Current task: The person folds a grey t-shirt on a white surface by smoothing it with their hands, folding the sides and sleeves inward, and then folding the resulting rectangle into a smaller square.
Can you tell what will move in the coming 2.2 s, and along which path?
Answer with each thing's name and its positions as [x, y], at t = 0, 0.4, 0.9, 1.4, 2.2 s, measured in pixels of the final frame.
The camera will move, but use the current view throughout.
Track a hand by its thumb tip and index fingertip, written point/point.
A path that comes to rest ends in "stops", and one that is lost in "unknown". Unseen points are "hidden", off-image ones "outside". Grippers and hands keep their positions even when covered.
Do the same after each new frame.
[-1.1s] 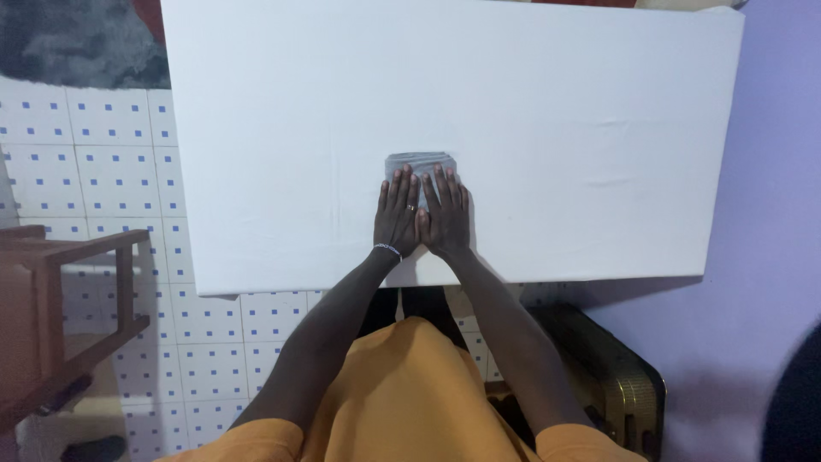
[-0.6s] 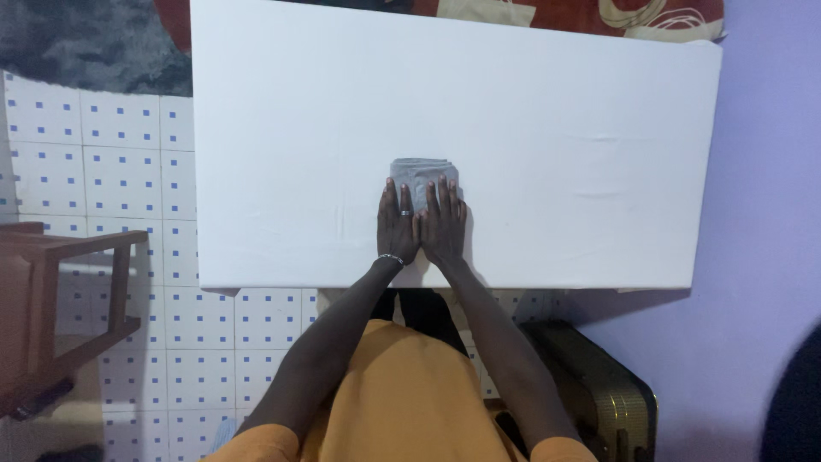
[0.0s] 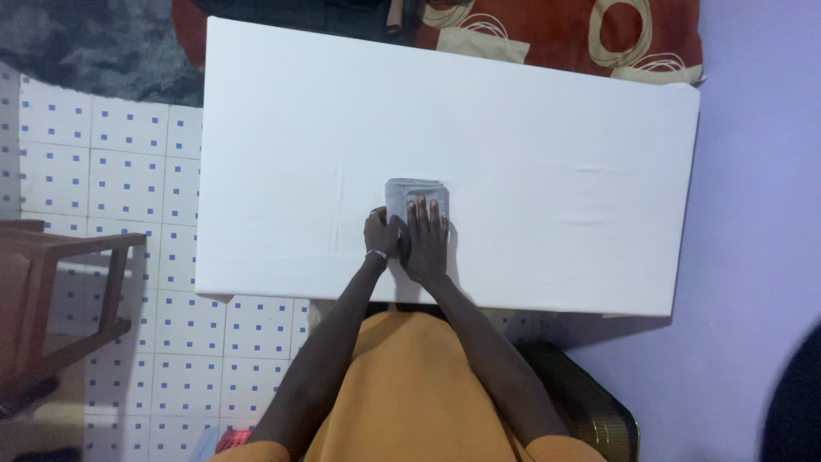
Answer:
folded grey t-shirt: [417, 213] [421, 211] [444, 211] [442, 225] [409, 302]
left hand: [395, 216]/[386, 209] [389, 197]/[406, 203] [398, 203]/[411, 199] [413, 208]/[428, 208] [395, 272]/[408, 263]
right hand: [401, 234]/[414, 202] [399, 229]/[420, 194] [446, 217]/[449, 191] [455, 240]/[456, 209] [420, 306]/[434, 288]

